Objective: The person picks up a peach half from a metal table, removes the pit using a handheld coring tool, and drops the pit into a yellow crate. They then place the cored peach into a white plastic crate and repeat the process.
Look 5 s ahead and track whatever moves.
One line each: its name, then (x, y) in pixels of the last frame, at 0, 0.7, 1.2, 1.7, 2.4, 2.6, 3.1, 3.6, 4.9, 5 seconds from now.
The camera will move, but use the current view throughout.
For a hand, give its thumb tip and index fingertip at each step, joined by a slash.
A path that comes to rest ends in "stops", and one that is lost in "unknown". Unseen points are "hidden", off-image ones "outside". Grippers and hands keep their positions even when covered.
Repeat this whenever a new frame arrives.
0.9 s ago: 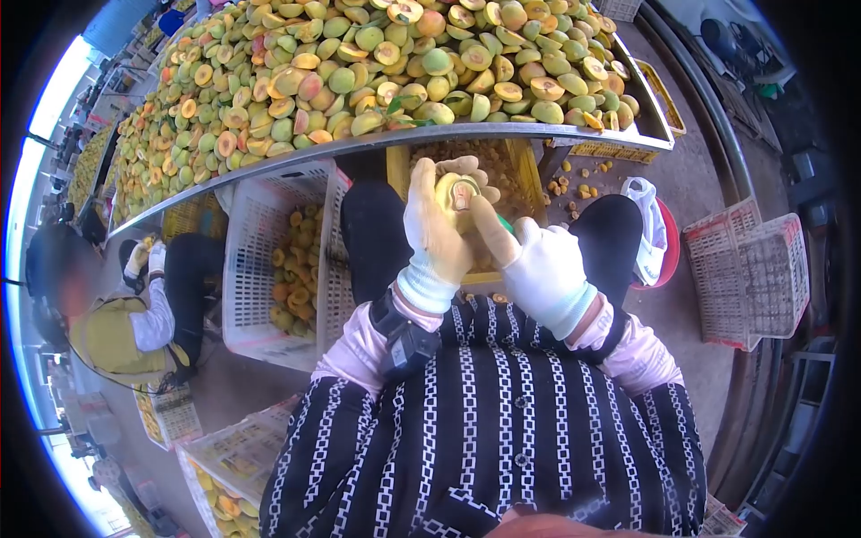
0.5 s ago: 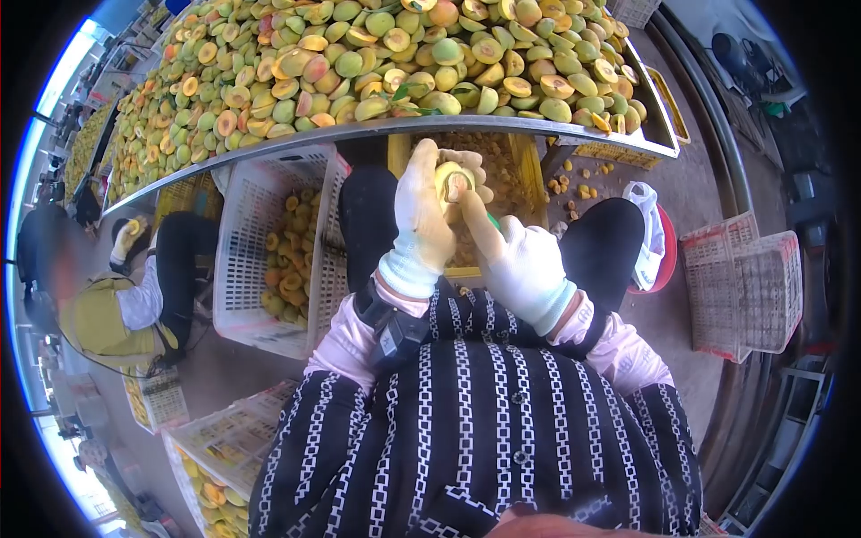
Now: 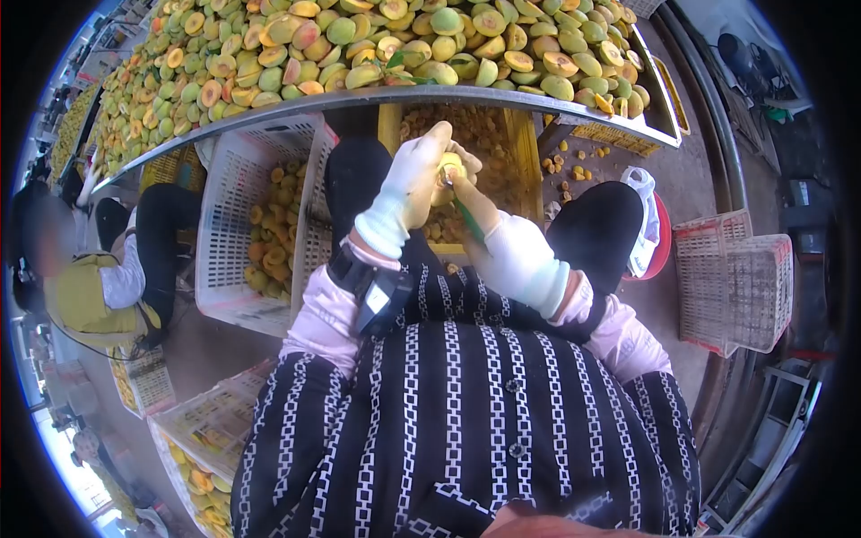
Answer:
green-handled coring tool: (467, 215) (466, 197) (467, 212) (527, 172) (513, 166) (527, 139) (521, 190) (524, 186) (511, 186) (498, 196)
yellow-green peach half: (451, 169) (453, 160) (449, 173) (437, 155) (480, 175) (478, 180) (474, 178) (326, 172) hidden hidden
yellow peach half: hidden hidden hidden hidden hidden hidden hidden hidden (417, 142) (434, 156)
left hand: (440, 121)/(470, 154) (431, 125)/(460, 137) (430, 131)/(467, 151) (408, 134)/(439, 123) (469, 173)/(473, 142) (480, 189)/(476, 154) (479, 172)/(474, 155) (322, 166)/(322, 151) (383, 116)/(423, 108) (399, 126)/(440, 123)
right hand: (468, 243)/(459, 176) (459, 230)/(467, 213) (460, 241)/(464, 239) (513, 181)/(517, 187) (495, 187)/(497, 168) (511, 155)/(515, 137) (513, 198)/(525, 156) (521, 194)/(524, 172) (504, 202)/(510, 158) (496, 210)/(497, 167)

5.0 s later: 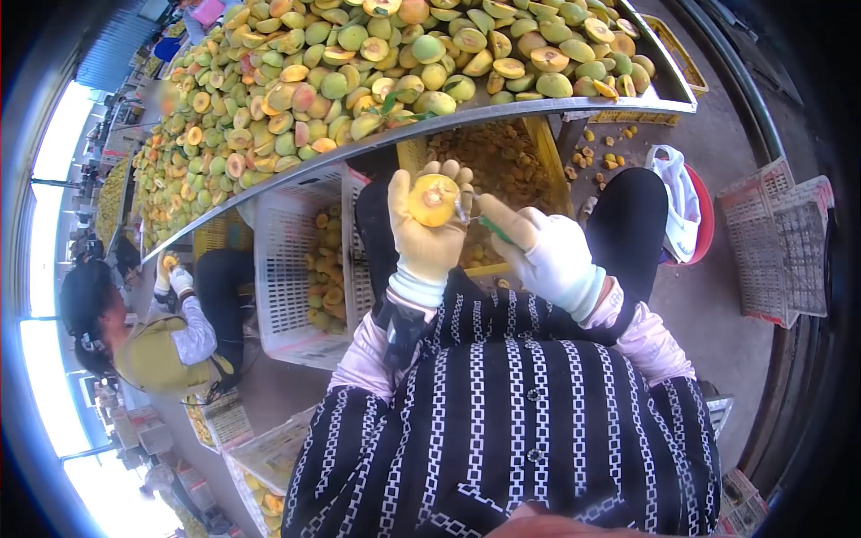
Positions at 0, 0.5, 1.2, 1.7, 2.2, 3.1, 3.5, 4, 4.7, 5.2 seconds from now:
green-handled coring tool: (495, 229) (507, 246) (544, 199) (537, 184) (536, 201) (497, 233) (492, 258) (486, 237) (477, 249) (476, 246)
yellow peach half: (433, 199) (468, 218) (471, 200) (490, 192) (515, 233) (463, 216) (461, 233) (456, 216) (461, 223) (463, 215)
left hand: (394, 179)/(431, 167) (427, 187)/(471, 188) (441, 169)/(466, 155) (517, 223)/(477, 156) (532, 257)/(526, 181) (422, 187)/(473, 184) (452, 192)/(479, 223) (433, 188)/(461, 190) (437, 191)/(465, 193) (436, 184)/(468, 189)
right hand: (498, 242)/(485, 202) (506, 268)/(486, 212) (518, 210)/(521, 193) (515, 197)/(509, 190) (517, 215)/(507, 207) (494, 250)/(507, 230) (486, 279)/(492, 254) (481, 251)/(493, 229) (468, 279)/(474, 274) (466, 271)/(481, 280)

